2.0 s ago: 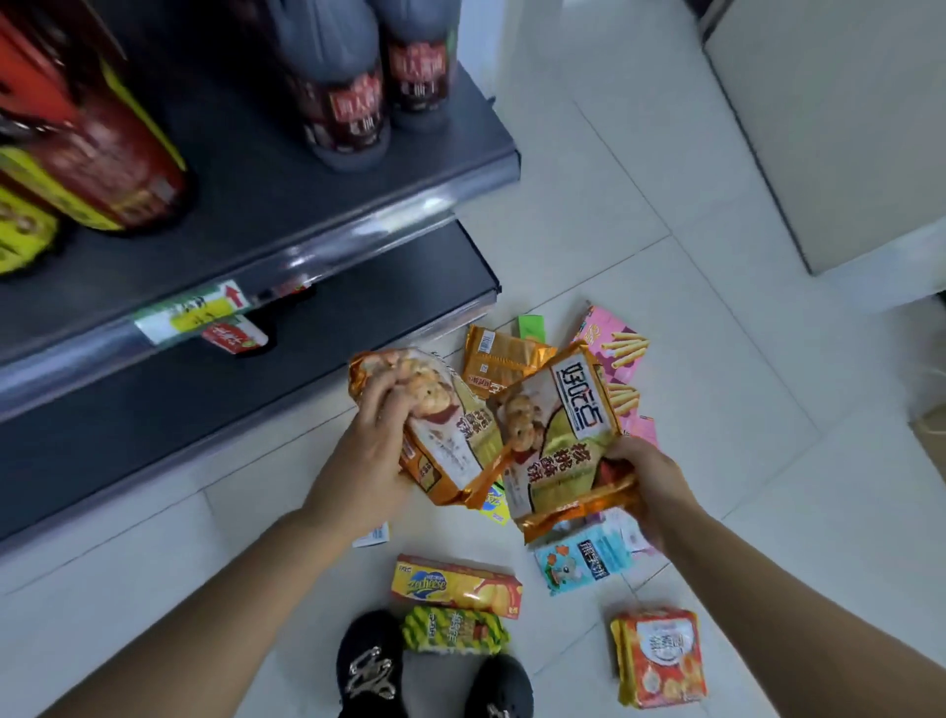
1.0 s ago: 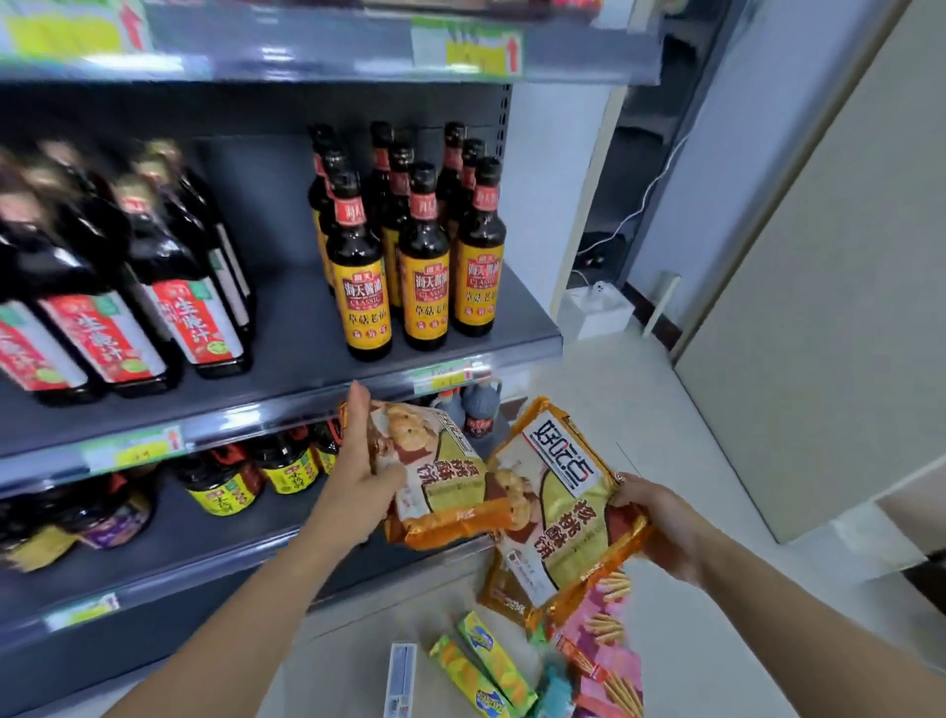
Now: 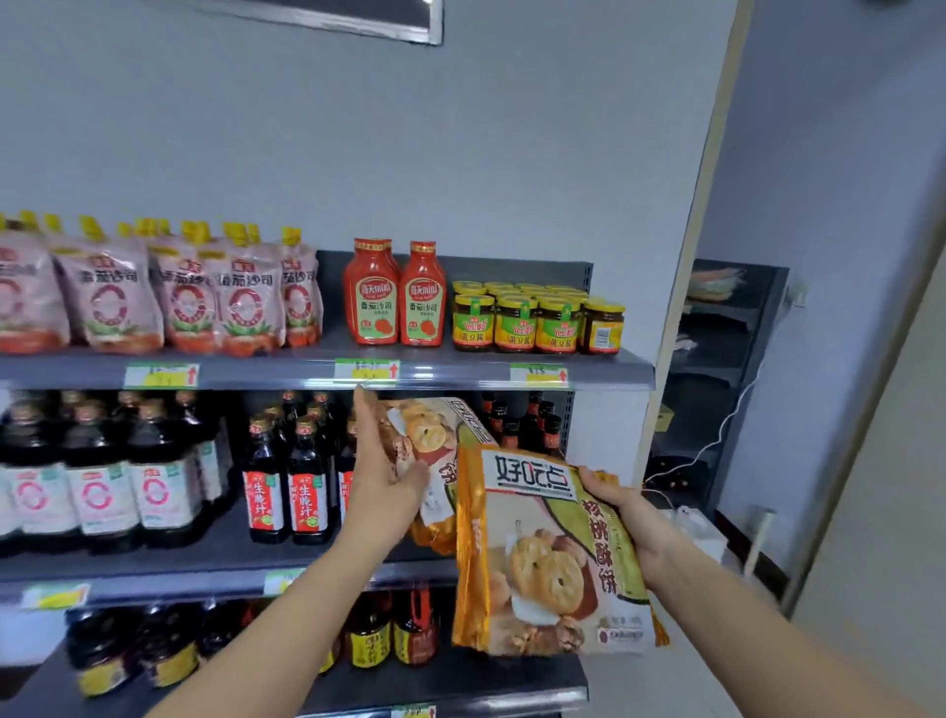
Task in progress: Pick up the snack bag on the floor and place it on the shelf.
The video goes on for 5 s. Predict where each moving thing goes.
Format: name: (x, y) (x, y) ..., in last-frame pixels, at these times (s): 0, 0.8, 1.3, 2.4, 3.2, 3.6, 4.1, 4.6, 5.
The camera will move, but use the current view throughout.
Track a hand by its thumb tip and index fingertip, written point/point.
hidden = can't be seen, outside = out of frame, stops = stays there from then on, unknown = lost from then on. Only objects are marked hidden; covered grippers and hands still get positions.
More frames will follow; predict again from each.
orange walnut cookie bag: (432, 462) (227, 462) outside hidden hidden hidden hidden outside outside
orange walnut cookie bag: (550, 551) (394, 553) (77, 488) outside hidden outside outside outside outside
left hand: (427, 458)/(362, 383) (233, 472)/(225, 461) outside unknown
right hand: (572, 480)/(553, 497) (398, 430)/(386, 455) (155, 389)/(190, 402) outside unknown

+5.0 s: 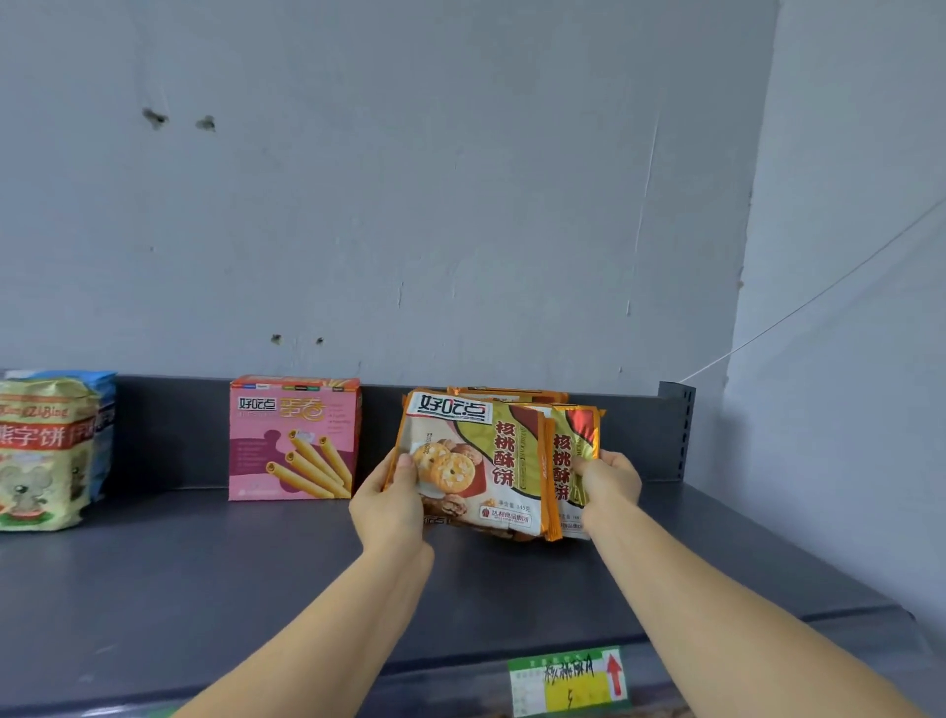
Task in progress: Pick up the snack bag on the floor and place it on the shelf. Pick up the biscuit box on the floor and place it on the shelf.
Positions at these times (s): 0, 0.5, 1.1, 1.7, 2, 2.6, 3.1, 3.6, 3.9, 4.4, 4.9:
orange walnut cookie bag: (476, 463) (505, 481) (517, 471) (511, 471) (505, 474) (438, 498) hidden hidden hidden hidden hidden
orange walnut cookie bag: (572, 466) (562, 423) (569, 411) (582, 458) (572, 457) (572, 457) hidden hidden hidden hidden hidden
left hand: (410, 459)/(406, 449) (437, 475)/(448, 473) (451, 496)/(472, 470) (471, 488)/(434, 437) (502, 463)/(498, 419) outside unknown
right hand: (576, 462)/(583, 456) (591, 452)/(575, 442) (599, 401)/(578, 431) (593, 422)/(586, 435) (630, 466)/(629, 470) outside unknown

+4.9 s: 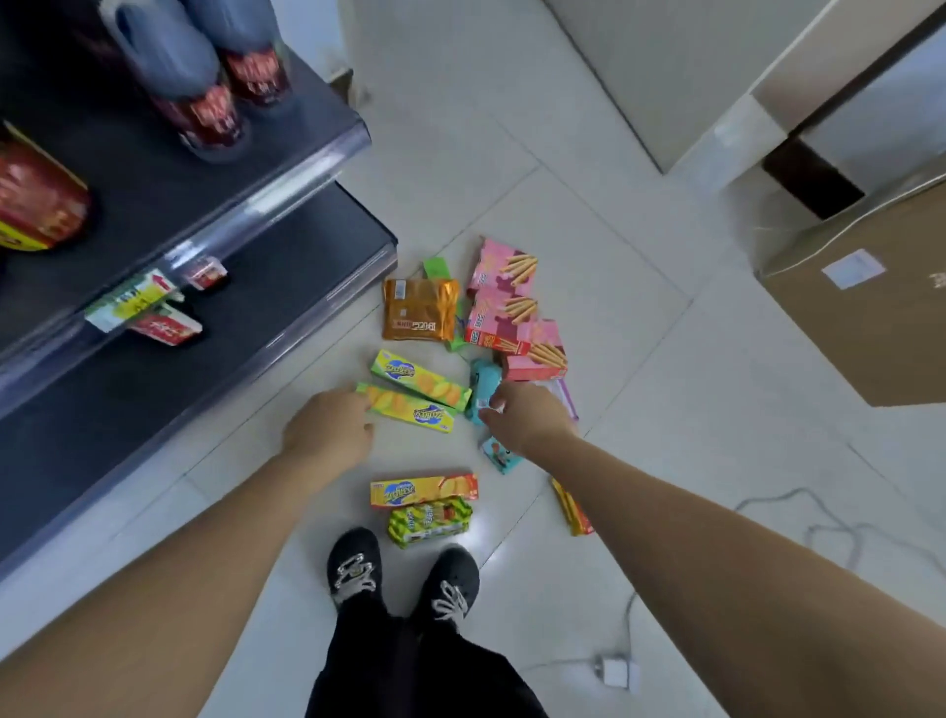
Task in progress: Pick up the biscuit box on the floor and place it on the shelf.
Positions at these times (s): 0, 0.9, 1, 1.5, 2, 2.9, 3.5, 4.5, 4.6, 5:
green and yellow Zecheese biscuit box: (406, 407) (406, 407) (411, 413) (402, 398) (296, 321) hidden hidden hidden hidden hidden
green and yellow Zecheese biscuit box: (421, 380) (421, 380) (416, 379) (436, 359) (414, 195) hidden hidden hidden hidden hidden
left hand: (363, 419)/(361, 415) (361, 404)/(370, 382) (361, 402)/(368, 390) (356, 415)/(356, 389) (247, 394)/(233, 359) unknown
right hand: (482, 407)/(492, 406) (463, 415)/(456, 378) (464, 412)/(456, 377) (460, 392)/(474, 368) (478, 233)/(476, 236) unknown

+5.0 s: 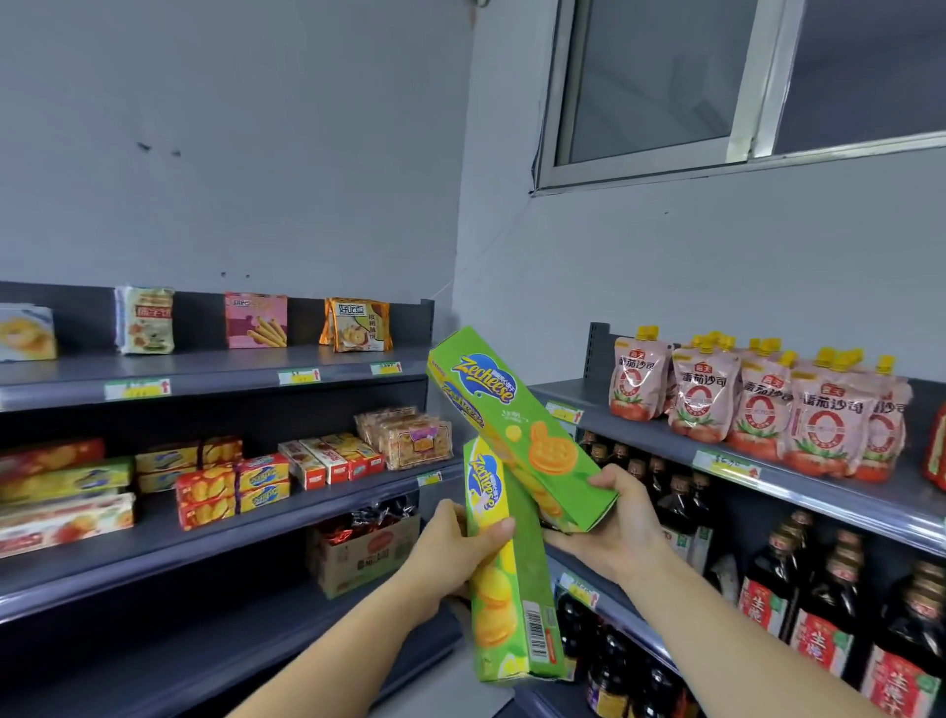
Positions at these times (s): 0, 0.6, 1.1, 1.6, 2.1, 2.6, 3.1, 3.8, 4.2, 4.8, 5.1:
green and yellow Zecheese biscuit box: (510, 563) (376, 563) (163, 511) (0, 506) outside outside outside outside outside outside outside
green and yellow Zecheese biscuit box: (520, 429) (368, 447) (173, 431) outside outside outside outside outside outside outside outside
left hand: (518, 525)/(483, 526) (353, 550)/(350, 531) (133, 501)/(128, 491) outside outside outside outside outside outside outside outside
right hand: (577, 483)/(555, 462) (439, 476)/(415, 469) (244, 492)/(244, 429) (76, 485)/(76, 423) outside outside outside outside outside outside outside

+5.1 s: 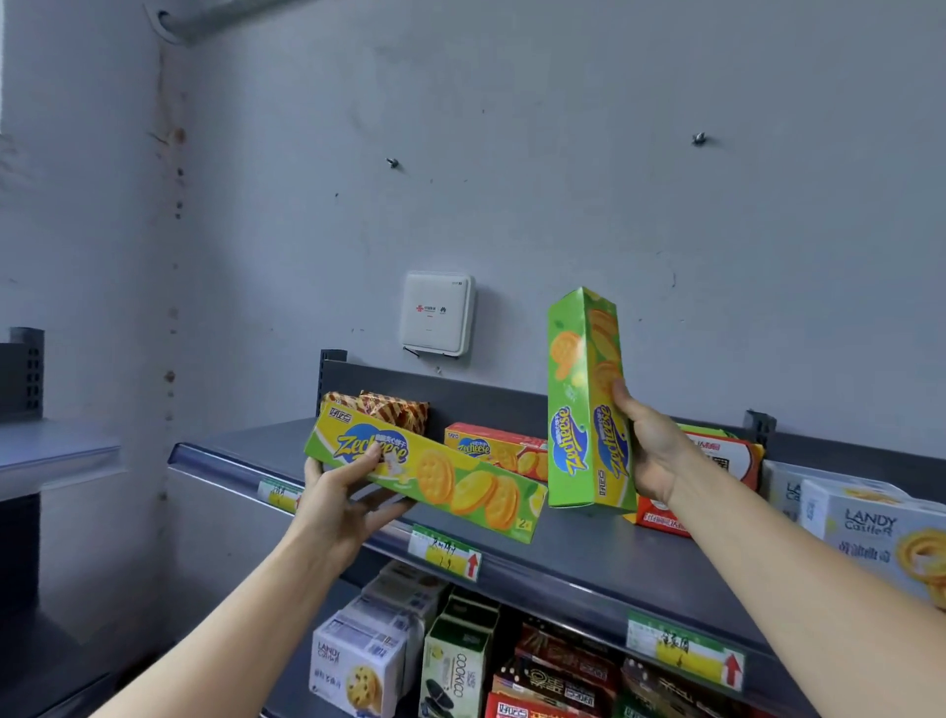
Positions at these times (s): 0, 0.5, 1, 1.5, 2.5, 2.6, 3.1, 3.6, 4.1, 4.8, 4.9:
green and yellow Zecheese biscuit box: (426, 472) (430, 457) (428, 460) (425, 458) (430, 468) (436, 473) (459, 475) (492, 478) (492, 472) (480, 475) (480, 475)
green and yellow Zecheese biscuit box: (588, 403) (552, 412) (535, 414) (524, 404) (499, 420) (503, 429) (491, 447) stops
left hand: (387, 453)/(364, 448) (397, 438)/(378, 429) (396, 441)/(377, 433) (396, 442)/(377, 434) (390, 469)/(376, 433) (395, 477)/(380, 441) (421, 477)/(404, 468) (459, 477)/(427, 437) (467, 471)/(444, 426) (670, 567)/(667, 527) (760, 627)/(760, 570)
right hand: (606, 382)/(574, 408) (558, 380)/(527, 404) (543, 387)/(524, 405) (542, 372)/(526, 384) (526, 441)/(549, 421) (522, 449)/(544, 434) (535, 463)/(570, 460) (555, 463)/(566, 465) (577, 462)/(599, 461) (796, 635)/(840, 618) outside

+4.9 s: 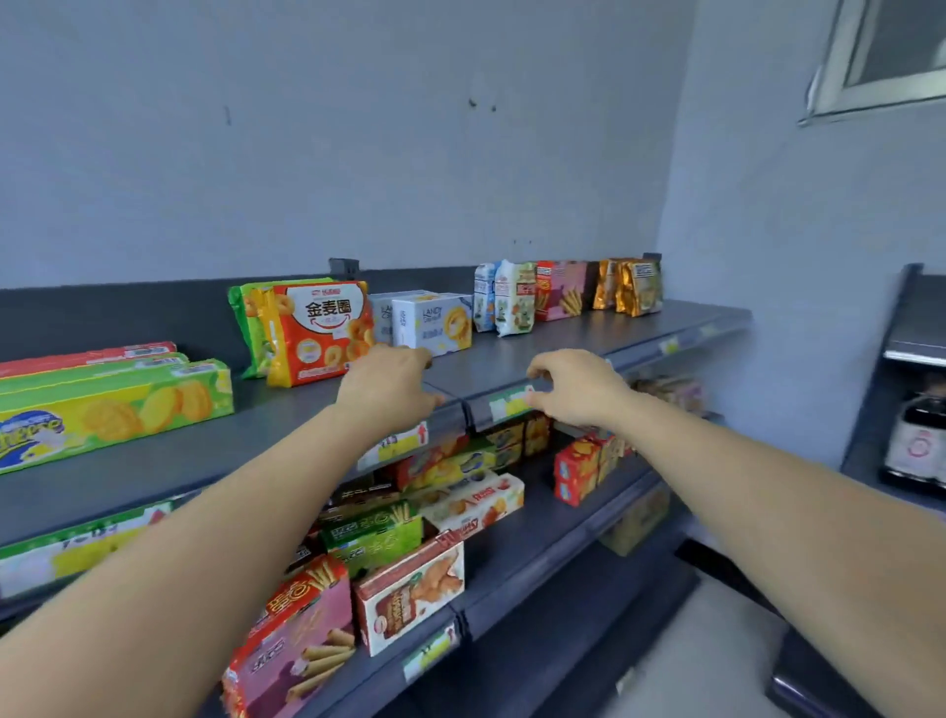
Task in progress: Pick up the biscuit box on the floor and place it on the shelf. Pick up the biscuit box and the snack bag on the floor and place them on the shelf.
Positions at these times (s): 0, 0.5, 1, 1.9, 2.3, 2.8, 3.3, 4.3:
left hand: (443, 392)/(423, 361) (809, 483)/(777, 458) outside outside outside outside outside outside
right hand: (521, 393)/(527, 371) (930, 504)/(919, 474) outside outside unknown

